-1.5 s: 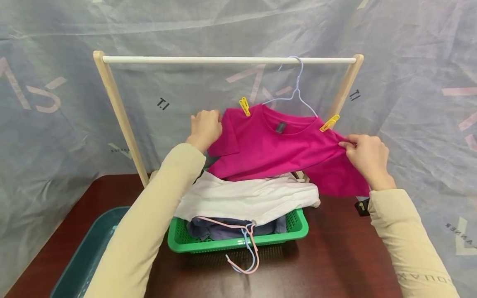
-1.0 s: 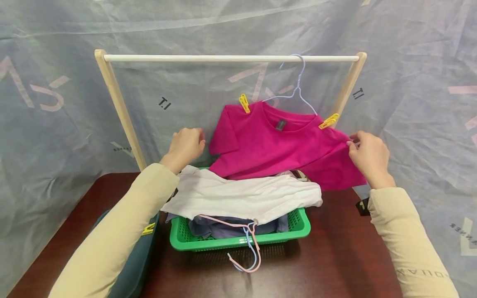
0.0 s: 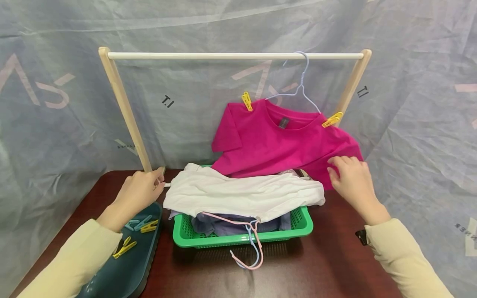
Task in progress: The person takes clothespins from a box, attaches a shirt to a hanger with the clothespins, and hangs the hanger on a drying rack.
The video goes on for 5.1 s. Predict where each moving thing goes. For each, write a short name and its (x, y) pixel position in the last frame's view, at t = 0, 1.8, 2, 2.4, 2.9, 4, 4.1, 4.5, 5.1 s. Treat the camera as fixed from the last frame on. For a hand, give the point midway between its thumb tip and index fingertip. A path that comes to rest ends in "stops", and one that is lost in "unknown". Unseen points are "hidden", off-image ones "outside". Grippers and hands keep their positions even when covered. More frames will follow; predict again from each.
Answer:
white T-shirt: (246, 194) (245, 193) (245, 193) (245, 193) (244, 192) (238, 187) (239, 186) (239, 182) (240, 178)
pink wire hanger: (253, 224) (253, 224) (253, 224) (253, 223) (253, 217) (252, 179) (252, 176) (253, 167) (252, 156)
yellow clothespin: (124, 248) (134, 244) (134, 245) (133, 245) (135, 245) (121, 224) (122, 217) (134, 188) (158, 173)
left hand: (162, 184) (131, 244) unknown
right hand: (333, 166) (300, 200) (300, 200) (301, 199) (303, 195) (299, 176) (299, 175) (297, 171) (296, 165)

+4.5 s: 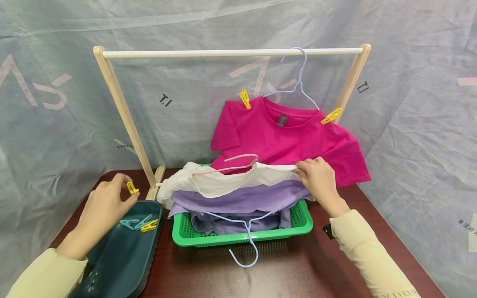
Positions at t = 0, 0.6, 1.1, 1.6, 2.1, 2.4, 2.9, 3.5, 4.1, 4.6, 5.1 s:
pink wire hanger: (252, 165) (250, 154) (249, 151) (250, 151) (249, 152) (250, 153) (251, 155) (251, 152) (249, 150) (247, 144) (248, 146)
yellow clothespin: (132, 188) (156, 172) (171, 170) (175, 170) (179, 169) (182, 169) (186, 173) (185, 170) (185, 165) stops
left hand: (132, 191) (154, 175) (169, 173) (173, 172) (176, 171) (180, 170) (184, 173) (183, 170) (166, 177) (141, 196) (144, 221)
right hand: (296, 168) (295, 163) (294, 161) (295, 162) (294, 161) (296, 161) (297, 162) (302, 161) stops

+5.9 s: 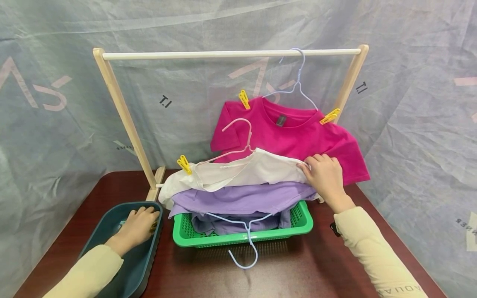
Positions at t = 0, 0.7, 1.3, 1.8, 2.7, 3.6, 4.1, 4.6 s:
white T-shirt: (241, 174) (240, 174) (240, 174) (241, 174) (241, 175) (240, 173) (247, 173) (274, 173)
yellow clothespin: (154, 226) (154, 226) (151, 225) (141, 216) (150, 187) (207, 172) (236, 167) (266, 160)
left hand: (156, 225) (156, 226) (153, 228) (145, 218) (152, 189) (209, 173) (239, 168) (270, 161)

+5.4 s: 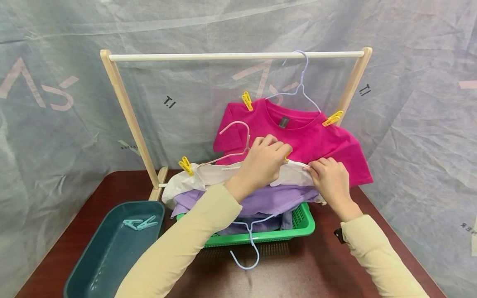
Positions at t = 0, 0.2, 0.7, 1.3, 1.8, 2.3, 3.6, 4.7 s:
white T-shirt: (222, 175) (222, 175) (223, 174) (222, 175) (215, 175) (254, 175) (244, 175) (251, 167)
pink wire hanger: (247, 148) (247, 148) (247, 146) (247, 147) (248, 144) (248, 147) (249, 147) (259, 130)
yellow clothespin: (186, 166) (186, 166) (186, 166) (186, 166) (186, 166) (186, 166) (188, 165) (193, 145)
yellow clothespin: (286, 160) (287, 160) (286, 158) (284, 157) (282, 157) (282, 157) (284, 157) (297, 147)
left hand: (287, 157) (287, 157) (284, 158) (285, 158) (271, 161) (247, 166) (180, 175) (183, 156)
right hand: (309, 167) (309, 167) (309, 167) (309, 168) (309, 168) (309, 168) (309, 168) (319, 163)

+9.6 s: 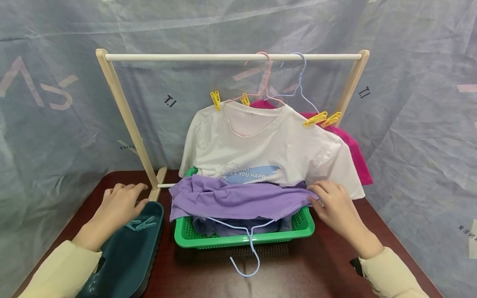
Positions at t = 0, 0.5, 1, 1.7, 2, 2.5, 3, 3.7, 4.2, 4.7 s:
light blue wire hanger: (250, 233) (250, 233) (250, 233) (250, 233) (250, 230) (251, 223) (251, 214) (248, 195) (249, 188) (251, 181)
teal clothespin: (147, 223) (147, 223) (147, 223) (152, 223) (152, 223) (151, 223) (148, 221) (141, 200) (165, 188) (180, 188)
left hand: (147, 194) (141, 219) (145, 224) (152, 222) (154, 221) (153, 222) (149, 221) (146, 200) (165, 191) (178, 191)
right hand: (310, 194) (300, 205) (298, 206) (299, 206) (299, 205) (301, 203) (301, 199) (300, 193) (300, 190) (299, 187)

